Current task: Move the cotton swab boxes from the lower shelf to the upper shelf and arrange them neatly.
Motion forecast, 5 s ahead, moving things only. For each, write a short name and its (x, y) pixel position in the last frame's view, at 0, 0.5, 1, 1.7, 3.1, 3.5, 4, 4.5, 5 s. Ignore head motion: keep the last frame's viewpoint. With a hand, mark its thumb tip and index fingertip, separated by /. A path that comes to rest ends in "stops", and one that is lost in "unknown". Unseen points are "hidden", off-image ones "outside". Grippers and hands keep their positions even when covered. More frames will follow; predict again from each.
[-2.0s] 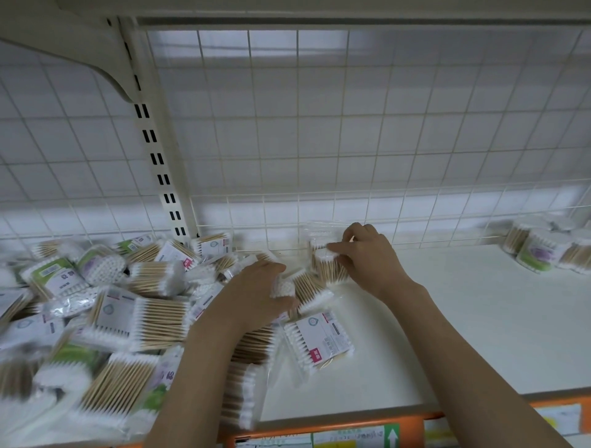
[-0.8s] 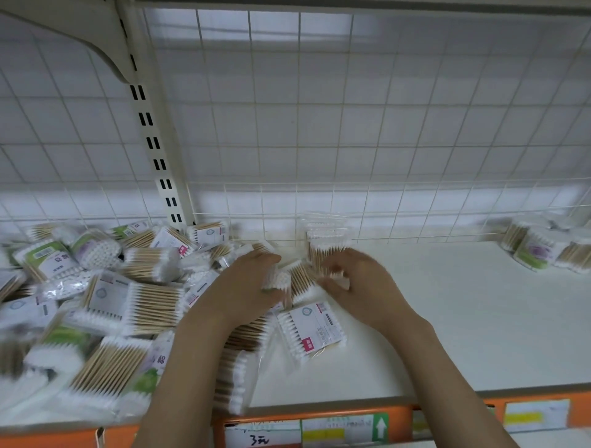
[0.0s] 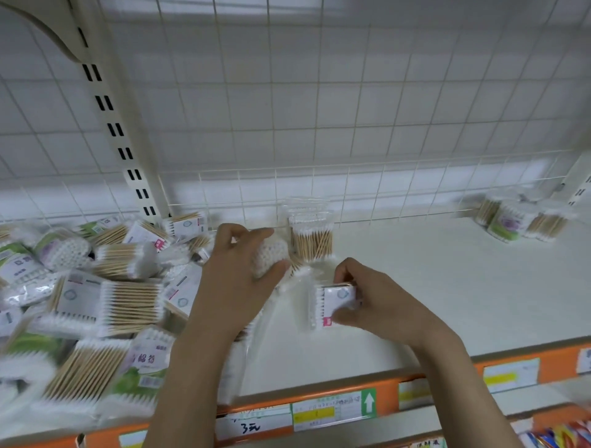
cotton swab bag with pink-marked label: (334, 304) (339, 250) (317, 255) (314, 252) stops
heart-shaped cotton swab box: (270, 256) (272, 255) (259, 258) (274, 257) (577, 239) (573, 231) (558, 237) stops
left hand: (285, 262)/(273, 226) (292, 256)/(276, 227) (279, 257)/(260, 224) (294, 258)/(277, 228) outside outside/(579, 218) (585, 234)/(558, 220) (407, 270)/(388, 260) (237, 289)/(227, 271)
right hand: (332, 315)/(333, 288) (349, 254)/(350, 232) (327, 259)/(333, 239) (324, 258)/(345, 218) outside outside outside (442, 273)/(428, 255) (299, 290)/(287, 260)

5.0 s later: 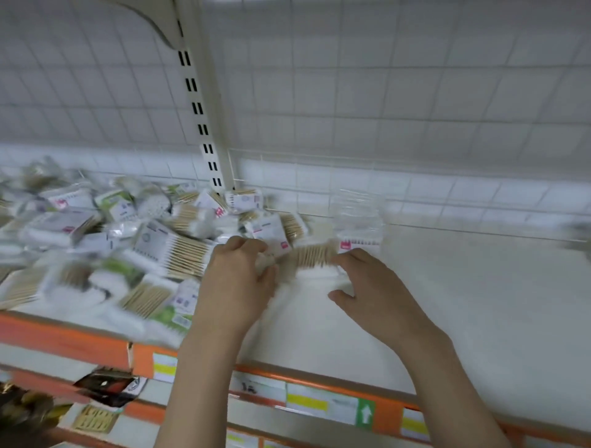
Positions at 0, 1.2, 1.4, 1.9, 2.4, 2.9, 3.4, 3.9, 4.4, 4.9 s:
cotton swab bag with pink-marked label: (314, 259) (296, 228) (312, 212) (358, 264) (361, 269) (358, 264) (363, 250) stops
cotton swab bag with pink-marked label: (268, 233) (269, 216) (262, 209) (280, 234) (298, 245) (297, 253) (349, 284) (364, 279) (363, 276) (351, 275)
left hand: (269, 266)/(265, 249) (263, 216)/(260, 192) (256, 211)/(258, 185) (277, 242)/(280, 219) (292, 253)/(287, 221) (293, 270)/(277, 258) (337, 298)/(326, 284) (352, 288)/(341, 278) (347, 285)/(335, 266) (341, 273)/(323, 240)
right hand: (329, 284)/(324, 251) (310, 232)/(305, 237) (321, 216)/(315, 203) (366, 250)/(354, 248) (370, 254)/(373, 226) (361, 241)/(376, 240) (414, 261)/(392, 233) (415, 273)/(399, 252) (404, 286)/(396, 266) (385, 282)/(395, 268)

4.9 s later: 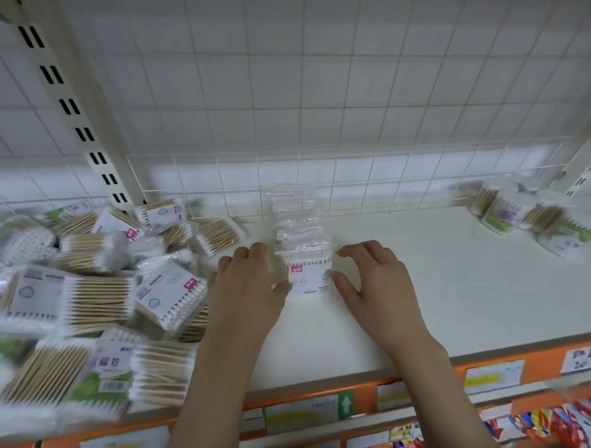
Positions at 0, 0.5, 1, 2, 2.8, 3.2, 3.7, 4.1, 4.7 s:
cotton swab bag with pink-marked label: (171, 294) (171, 294) (171, 294) (168, 298) (144, 267) (194, 256) (243, 278) (238, 291) (325, 305)
clear bag of cotton swabs: (196, 323) (196, 323) (196, 323) (210, 316) (208, 287) (286, 270) (314, 296) (307, 287) (310, 273)
left hand: (290, 272)/(264, 242) (215, 276)/(190, 252) (137, 288)/(127, 295) (172, 303)/(204, 249) (153, 271)/(143, 250) (202, 259)/(192, 230) (246, 271)/(235, 247) (235, 293)/(226, 268) (315, 308)/(312, 286)
right hand: (333, 272)/(339, 255) (288, 244)/(283, 229) (208, 278)/(205, 255) (213, 317)/(223, 284) (213, 291)/(229, 239) (304, 275)/(290, 254) (327, 290)/(302, 270) (324, 288)/(301, 268) (366, 279)/(355, 245)

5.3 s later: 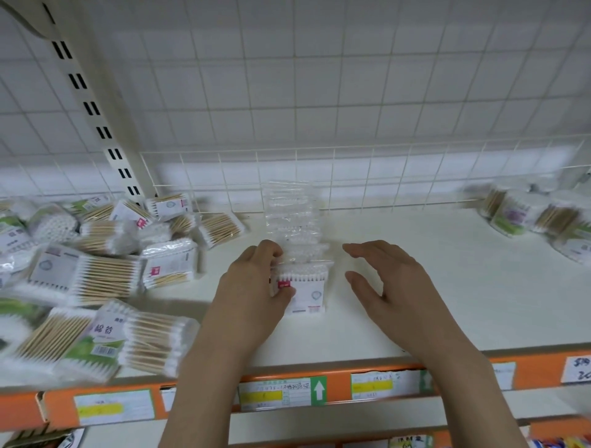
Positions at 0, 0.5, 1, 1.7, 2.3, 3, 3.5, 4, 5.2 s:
heart-shaped cotton swab box: (102, 340) (102, 340) (105, 334) (107, 331) (250, 276) (479, 296) (520, 267) (577, 242) (544, 233)
heart-shaped cotton swab box: (157, 343) (151, 343) (144, 344) (167, 338) (367, 332) outside outside outside outside
left hand: (295, 283)/(285, 252) (223, 276)/(214, 253) (103, 326)/(107, 292) (111, 336)/(107, 302) (276, 300)/(245, 227) (510, 320)/(485, 240) (543, 283)/(522, 227) outside/(582, 207) (582, 241)/(549, 202)
right hand: (350, 275)/(340, 249) (282, 261)/(271, 234) (109, 356)/(120, 289) (142, 363)/(156, 317) (363, 354)/(356, 298) outside outside outside outside

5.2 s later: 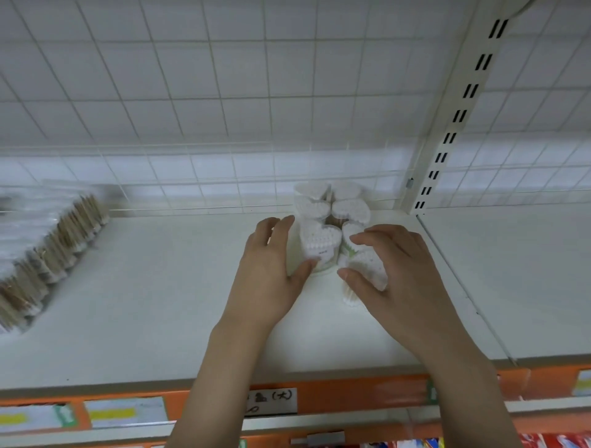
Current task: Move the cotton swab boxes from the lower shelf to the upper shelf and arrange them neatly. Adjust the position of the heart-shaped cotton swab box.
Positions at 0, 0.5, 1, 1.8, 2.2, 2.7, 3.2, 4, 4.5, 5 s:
heart-shaped cotton swab box: (364, 275) (286, 297) hidden hidden hidden hidden hidden hidden hidden hidden
left hand: (313, 260)/(293, 215) (72, 290)/(66, 260) outside outside outside outside outside outside outside outside
right hand: (340, 274)/(349, 242) (140, 293)/(150, 261) outside outside outside/(5, 220) outside/(7, 227) outside outside outside outside

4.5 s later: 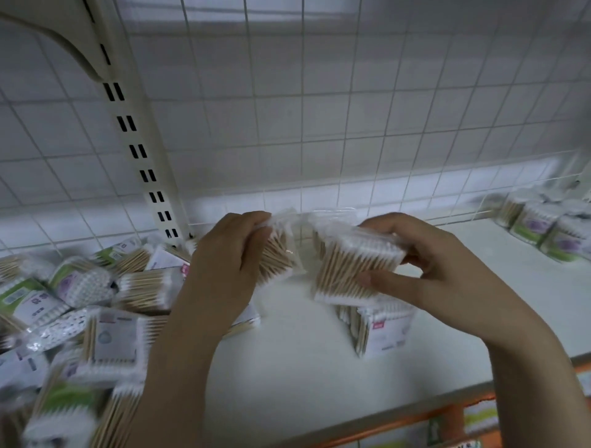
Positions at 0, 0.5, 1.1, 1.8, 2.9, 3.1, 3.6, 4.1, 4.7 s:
clear bag of cotton swabs: (356, 266) (398, 332) (398, 344) (392, 345) stops
clear bag of cotton swabs: (276, 251) (311, 278) (315, 280) (299, 267) (298, 236) (300, 237) (291, 240) stops
left hand: (265, 224)/(271, 212) (306, 260)/(306, 243) (307, 290)/(309, 250) (289, 273)/(295, 247) (282, 228)/(285, 213) (281, 226)/(284, 217) (243, 242)/(240, 230) (199, 252)/(194, 231) (210, 254)/(195, 239)
right hand: (361, 275)/(353, 241) (399, 335)/(393, 310) (395, 352)/(390, 310) (376, 284)/(369, 269) (340, 237)/(335, 225) (339, 238)/(333, 226) (306, 254)/(301, 247) (237, 274)/(232, 254) (227, 296)/(214, 279)

